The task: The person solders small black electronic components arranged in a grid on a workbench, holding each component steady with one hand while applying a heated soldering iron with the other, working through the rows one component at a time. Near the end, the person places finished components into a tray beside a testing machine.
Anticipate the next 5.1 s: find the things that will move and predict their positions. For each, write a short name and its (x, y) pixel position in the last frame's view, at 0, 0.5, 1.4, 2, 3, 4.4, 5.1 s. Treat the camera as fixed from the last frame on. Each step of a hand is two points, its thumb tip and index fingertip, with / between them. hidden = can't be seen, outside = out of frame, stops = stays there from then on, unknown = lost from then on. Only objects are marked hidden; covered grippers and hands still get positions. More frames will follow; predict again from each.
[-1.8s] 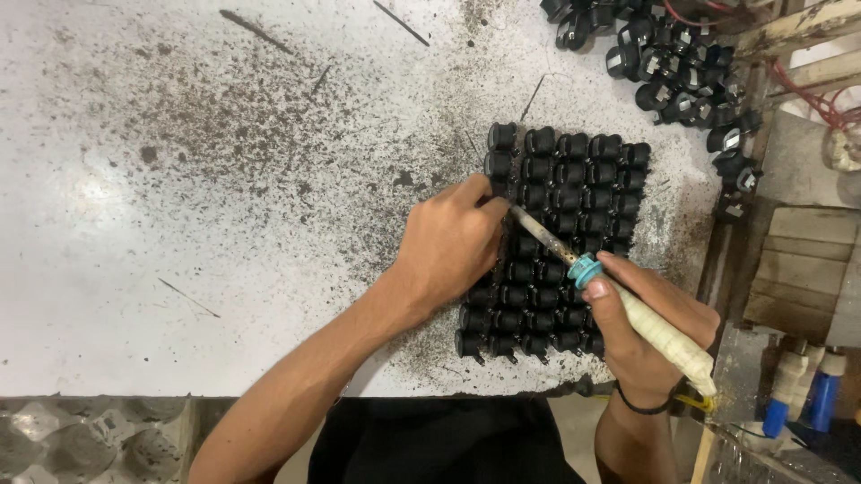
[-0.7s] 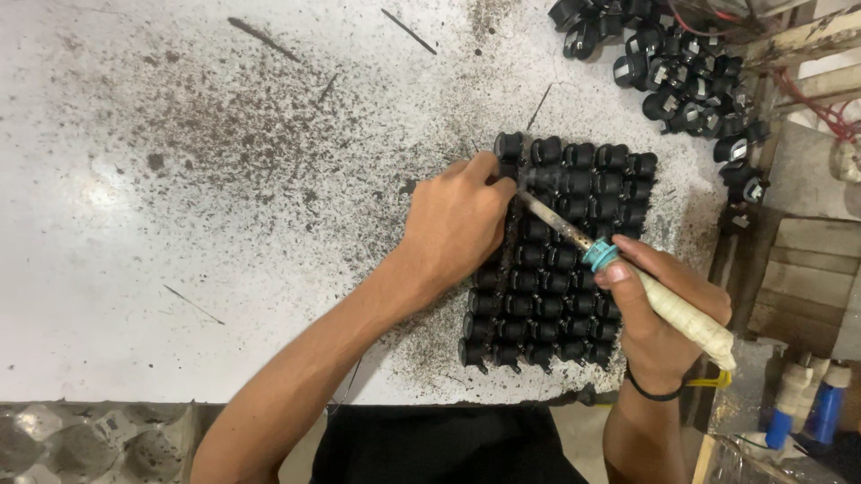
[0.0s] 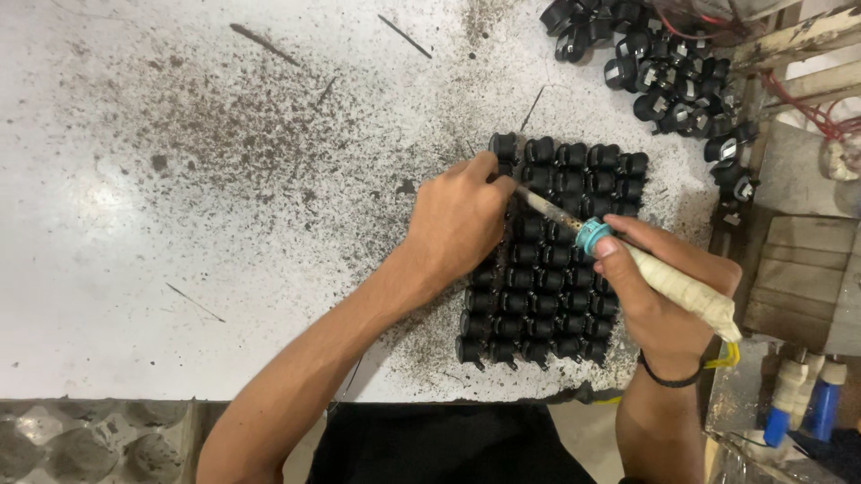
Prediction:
soldering iron with teal collar and yellow cord: (624, 255) (637, 229) (636, 220) (786, 381) (752, 376) (752, 376) hidden
cream soldering iron with green cord: hidden hidden hidden hidden (827, 402) (569, 390) (547, 442)
thin solder wire: (515, 183) (524, 136) (520, 156) hidden (537, 473) (504, 398) (465, 355)
left hand: (486, 207)/(497, 195) (495, 147)/(520, 125) (493, 182)/(501, 167) unknown
right hand: (606, 242)/(617, 219) (642, 223)/(640, 199) (622, 205)/(628, 182) (810, 380)/(784, 348) (803, 403)/(808, 399) (599, 419)/(563, 371) (539, 440)/(537, 411)

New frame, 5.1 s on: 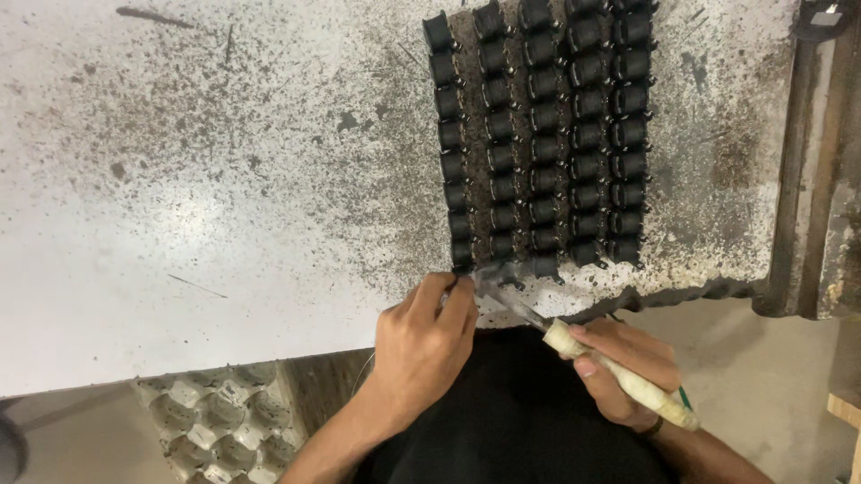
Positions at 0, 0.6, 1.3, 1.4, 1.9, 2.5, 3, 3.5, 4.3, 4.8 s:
cream soldering iron with green cord: (589, 358) (604, 356) (649, 337) (605, 334) (600, 332) (596, 338) (599, 337) (599, 306) (608, 300) (601, 308)
thin solder wire: (474, 282) (471, 277) (453, 308) (445, 298) (476, 252) (474, 252) (474, 248) (469, 225) (473, 221) (478, 217)
left hand: (467, 302)/(468, 284) (454, 310)/(465, 280) (443, 314)/(452, 301) (437, 300)/(448, 279) (459, 288)/(468, 255) (453, 282)/(465, 251) (458, 276)/(463, 253) (448, 244)/(462, 219) (455, 263)/(462, 232) (452, 254)/(463, 224)
right hand: (579, 357)/(574, 326) (593, 362)/(596, 336) (648, 340)/(634, 304) (613, 333)/(604, 305) (589, 328)/(584, 299) (586, 341)/(586, 312) (593, 341)/(591, 312) (600, 310)/(597, 278) (610, 301)/(603, 266) (596, 310)/(595, 280)

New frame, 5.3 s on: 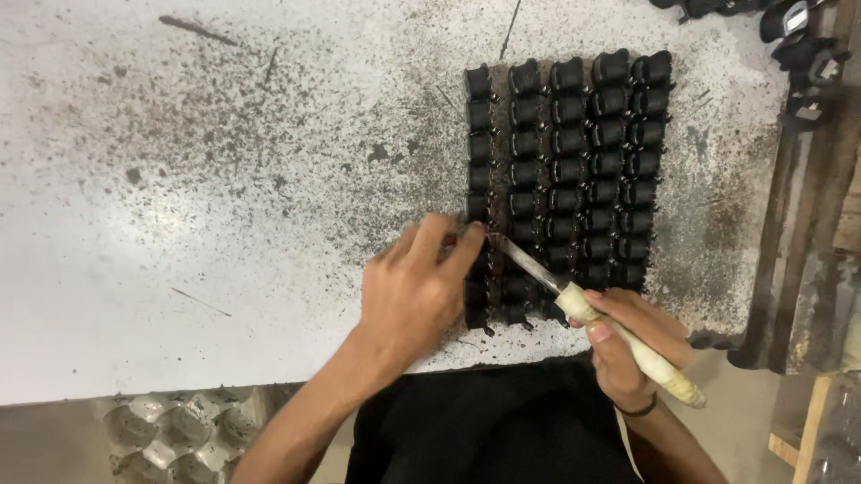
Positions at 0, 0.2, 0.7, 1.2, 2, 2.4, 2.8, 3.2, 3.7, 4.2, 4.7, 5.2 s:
cream soldering iron with green cord: (596, 319) (594, 323) (613, 312) (599, 317) (601, 264) (604, 255) (611, 255) (606, 254) (609, 221) (606, 220) (604, 220) (620, 210)
thin solder wire: (487, 233) (486, 234) (489, 234) (486, 232) (486, 176) (496, 174) (488, 175) (490, 169) (517, 94) (496, 140) stops
left hand: (455, 249)/(485, 212) (455, 259)/(473, 235) (474, 262)/(479, 242) (466, 251)/(475, 235) (446, 197)/(477, 171) (467, 201)/(478, 182) (471, 197)/(479, 182) (466, 191)/(478, 174) (465, 128)/(505, 70) (473, 156)/(480, 153) (475, 165)/(481, 152) (466, 146)/(477, 140)
right hand: (595, 322)/(589, 291) (595, 324)/(591, 293) (616, 315)/(606, 287) (601, 319)/(598, 288) (605, 264)/(599, 235) (611, 256)/(602, 236) (614, 259)/(607, 234) (610, 254)/(606, 226) (630, 224)/(613, 195) (623, 218)/(608, 193) (625, 221)/(609, 197) (643, 210)/(622, 187)

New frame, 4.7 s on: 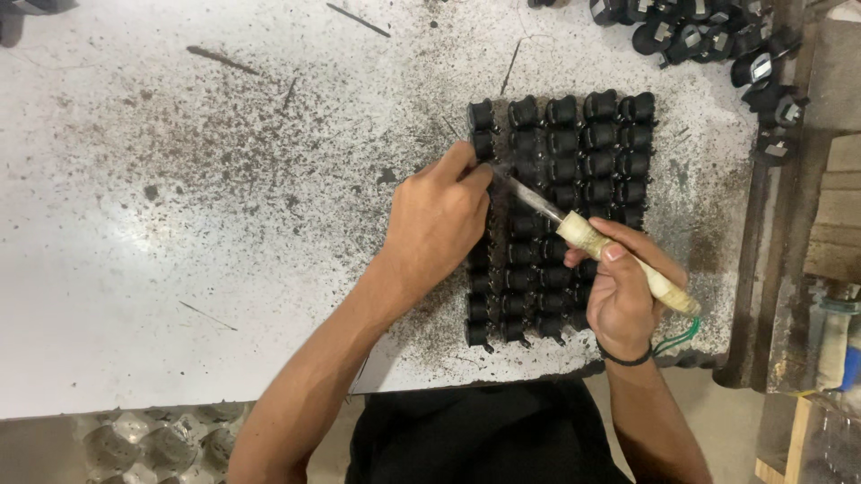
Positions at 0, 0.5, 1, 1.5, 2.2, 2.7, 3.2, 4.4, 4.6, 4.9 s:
cream soldering iron with green cord: (596, 245) (610, 236) (598, 212) (601, 211) (603, 211) (665, 179) (601, 170) (602, 167) (600, 167) (607, 163)
thin solder wire: (492, 169) (496, 167) (489, 133) (494, 136) (492, 137) (527, 135) (486, 111) stops
left hand: (476, 191)/(482, 180) (468, 173)/(478, 168) (457, 150)/(486, 122) (471, 155)/(477, 149) (474, 154)/(484, 143) (485, 144)/(503, 137) (462, 134)/(473, 118) (472, 110)/(480, 106) (473, 112)/(476, 110) (476, 110)/(475, 111)
right hand: (615, 246)/(600, 223) (631, 236)/(612, 215) (613, 214)/(600, 191) (616, 211)/(600, 187) (620, 211)/(604, 188) (680, 180)/(658, 162) (615, 169)/(602, 151) (614, 165)/(599, 147) (615, 164)/(600, 146) (622, 160)/(607, 142)

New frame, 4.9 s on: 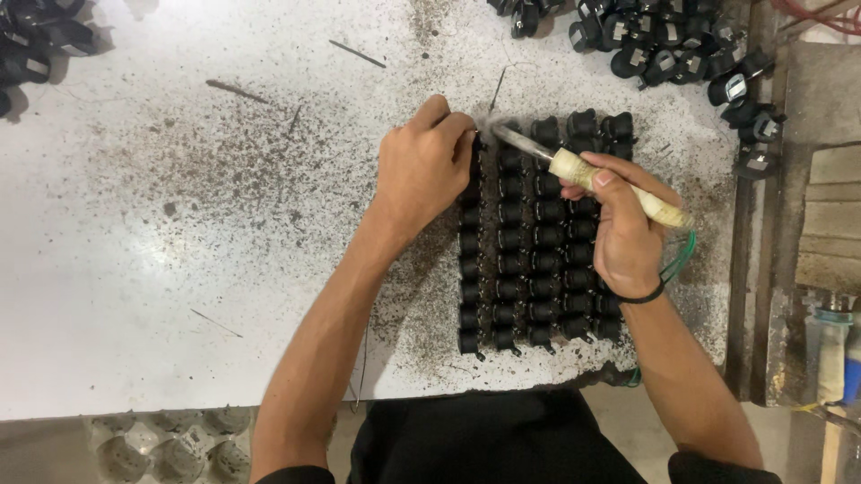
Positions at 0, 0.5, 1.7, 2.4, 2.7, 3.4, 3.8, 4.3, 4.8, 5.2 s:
cream soldering iron with green cord: (592, 179) (661, 174) (623, 182) (629, 183) (621, 182) (625, 209) (627, 211) (619, 212) (653, 222) (615, 230)
thin solder wire: (476, 128) (519, 119) (514, 124) (514, 124) (518, 121) (516, 150) (517, 154) (512, 154) (494, 143) (513, 175)
left hand: (467, 132)/(466, 133) (502, 119)/(507, 132) (501, 137)/(505, 136) (500, 130)/(506, 131) (503, 128)/(505, 125) (500, 157)/(507, 154) (501, 167)/(505, 162) (495, 169)/(501, 163) (490, 165)/(487, 157) (496, 188)/(506, 176)
right hand: (606, 176)/(592, 160) (676, 172)/(663, 152) (639, 179)/(621, 166) (648, 180)/(632, 162) (642, 183)/(629, 167) (638, 208)/(624, 191) (636, 207)/(622, 192) (629, 208)/(620, 190) (660, 214)/(650, 194) (624, 225)/(612, 206)

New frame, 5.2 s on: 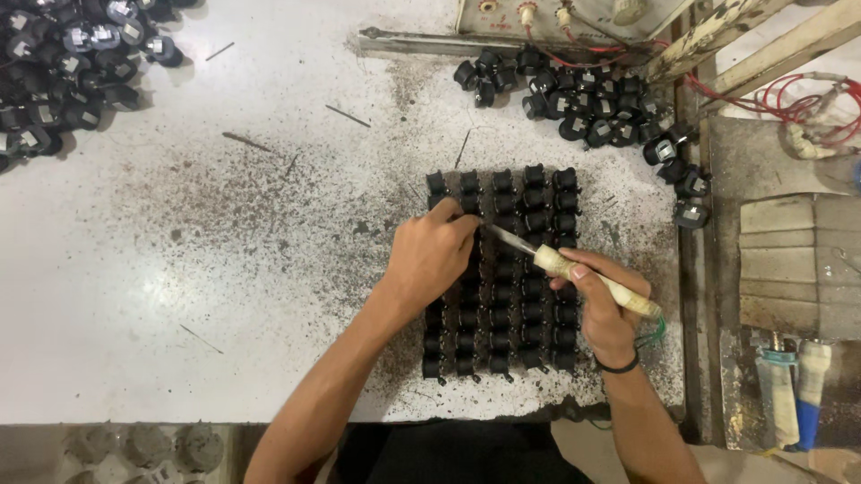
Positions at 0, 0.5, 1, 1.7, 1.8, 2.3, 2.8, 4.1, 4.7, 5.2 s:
cream soldering iron with green cord: (572, 272) (575, 274) (572, 268) (570, 292) (567, 290) (563, 289) (559, 292) (561, 308) (560, 313) (561, 346)
thin solder wire: (480, 221) (478, 225) (478, 215) (480, 239) (482, 239) (481, 240) (478, 239) (480, 261) (479, 256) (480, 284)
left hand: (465, 232)/(474, 222) (466, 239)/(472, 229) (464, 229)/(470, 222) (462, 251)/(471, 241) (467, 249)/(476, 242) (463, 248)/(476, 238) (463, 248)/(474, 240) (470, 267)/(469, 267) (471, 262)/(475, 255) (460, 294)/(474, 283)
right hand: (580, 267)/(568, 251) (582, 271)/(572, 255) (581, 268)/(569, 250) (580, 290)/(568, 273) (578, 287)/(565, 269) (574, 286)/(562, 269) (564, 291)/(558, 271) (570, 304)/(559, 288) (569, 312)/(559, 294) (572, 351)/(565, 329)

